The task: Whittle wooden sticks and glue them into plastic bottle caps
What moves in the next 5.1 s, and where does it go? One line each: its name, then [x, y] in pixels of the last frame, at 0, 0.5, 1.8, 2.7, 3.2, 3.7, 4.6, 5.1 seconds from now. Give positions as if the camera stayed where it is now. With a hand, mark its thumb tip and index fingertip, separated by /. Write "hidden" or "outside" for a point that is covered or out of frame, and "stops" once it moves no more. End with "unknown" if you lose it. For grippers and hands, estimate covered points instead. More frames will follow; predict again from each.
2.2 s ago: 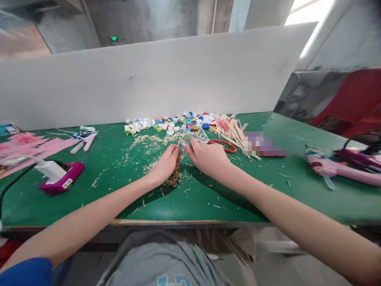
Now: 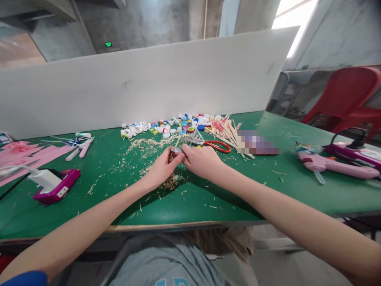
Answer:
left hand: [183, 154]/[179, 157] [183, 154]/[176, 159] [183, 155]/[177, 160] [182, 152]/[169, 160] [182, 153]/[166, 162] [173, 147]/[172, 159] [184, 155]/[179, 157] [184, 154]/[177, 161]

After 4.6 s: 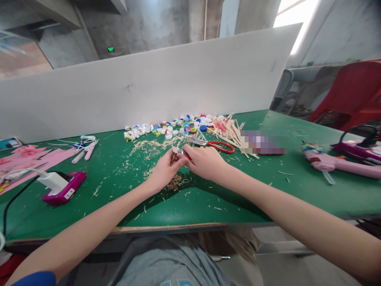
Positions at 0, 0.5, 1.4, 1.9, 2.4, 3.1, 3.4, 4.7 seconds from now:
left hand: [187, 157]/[182, 158] [187, 156]/[180, 162] [180, 152]/[177, 160] [180, 153]/[181, 157] [185, 154]/[182, 158] [181, 152]/[176, 163] [175, 150]/[173, 161] [187, 157]/[182, 158]

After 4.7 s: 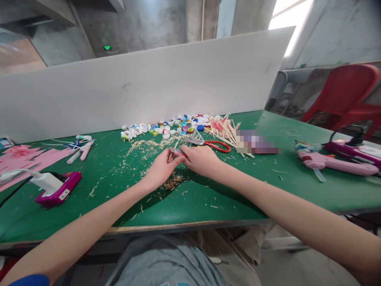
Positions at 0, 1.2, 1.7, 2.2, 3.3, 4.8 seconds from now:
red utility knife: [178, 152] [182, 151] [184, 144] [177, 152] stops
left hand: [184, 156]/[179, 157] [182, 157]/[173, 165] [181, 152]/[170, 161] [183, 152]/[174, 160] [182, 152]/[169, 160] [184, 155]/[178, 161]
right hand: [179, 155]/[184, 154] [182, 153]/[189, 154] [180, 146]/[189, 147] [178, 155]/[184, 154] [178, 155]/[186, 154] [182, 156]/[185, 154]

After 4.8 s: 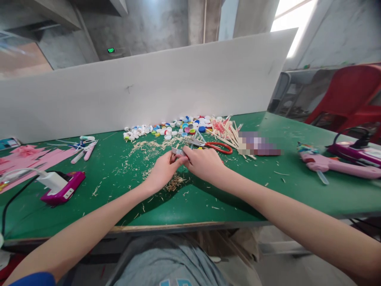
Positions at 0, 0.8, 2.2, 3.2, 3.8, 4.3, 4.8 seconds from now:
red utility knife: [180, 152] [182, 153] [181, 150] [180, 152] [183, 153] [184, 154] [188, 145]
left hand: [186, 157]/[179, 162] [186, 156]/[173, 166] [176, 150]/[176, 157] [186, 159]/[178, 160] [185, 157]/[178, 163] [185, 158]/[176, 166] [180, 154]/[171, 164]
right hand: [184, 157]/[187, 155] [184, 159]/[190, 159] [179, 153]/[186, 154] [181, 155]/[188, 155] [185, 157]/[191, 158] [189, 159]/[192, 159] [188, 150]/[196, 154]

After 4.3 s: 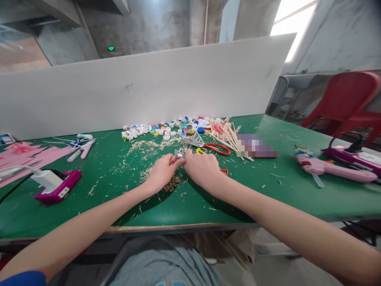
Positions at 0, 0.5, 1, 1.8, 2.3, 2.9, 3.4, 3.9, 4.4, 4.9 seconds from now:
short wooden stick: [174, 157] [175, 151] [175, 149] [172, 155] [172, 157] [172, 156] [174, 155] [176, 147] [173, 148] [173, 151]
red utility knife: [182, 154] [187, 145] [185, 146] [179, 153] [180, 153] [181, 152] [182, 152] [189, 136] [181, 144] [179, 150]
left hand: [184, 159]/[174, 166] [179, 154]/[170, 164] [175, 151]/[172, 163] [184, 157]/[176, 163] [184, 158]/[177, 163] [185, 156]/[174, 164] [183, 156]/[169, 167] [176, 150]/[176, 161] [174, 150]/[177, 156] [185, 158]/[177, 159]
right hand: [187, 159]/[190, 159] [186, 150]/[195, 155] [183, 149]/[192, 152] [182, 158]/[187, 157] [181, 158]/[186, 158] [184, 158]/[188, 157] [187, 154]/[191, 157] [189, 140]/[193, 140] [180, 148]/[182, 149] [177, 154]/[181, 152]

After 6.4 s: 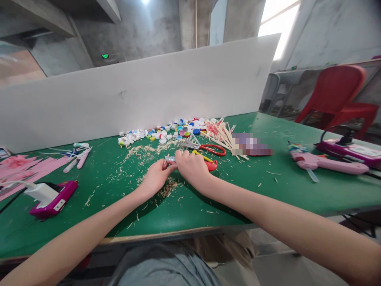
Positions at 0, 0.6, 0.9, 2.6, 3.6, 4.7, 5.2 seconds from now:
short wooden stick: [165, 162] [167, 161] [169, 162] [176, 150] [170, 156] [170, 157] [167, 155]
red utility knife: [172, 159] [175, 159] [175, 160] [186, 142] [185, 155] [175, 159] [174, 158]
left hand: [176, 164]/[173, 169] [178, 163]/[169, 170] [180, 163]/[170, 170] [188, 159]/[189, 173] [173, 157]/[173, 166] [179, 163]/[174, 167] [175, 157]/[168, 164]
right hand: [172, 159]/[180, 159] [176, 159]/[181, 159] [175, 159]/[181, 159] [188, 142]/[193, 145] [179, 157]/[186, 156] [173, 157]/[180, 163] [181, 158]/[181, 159]

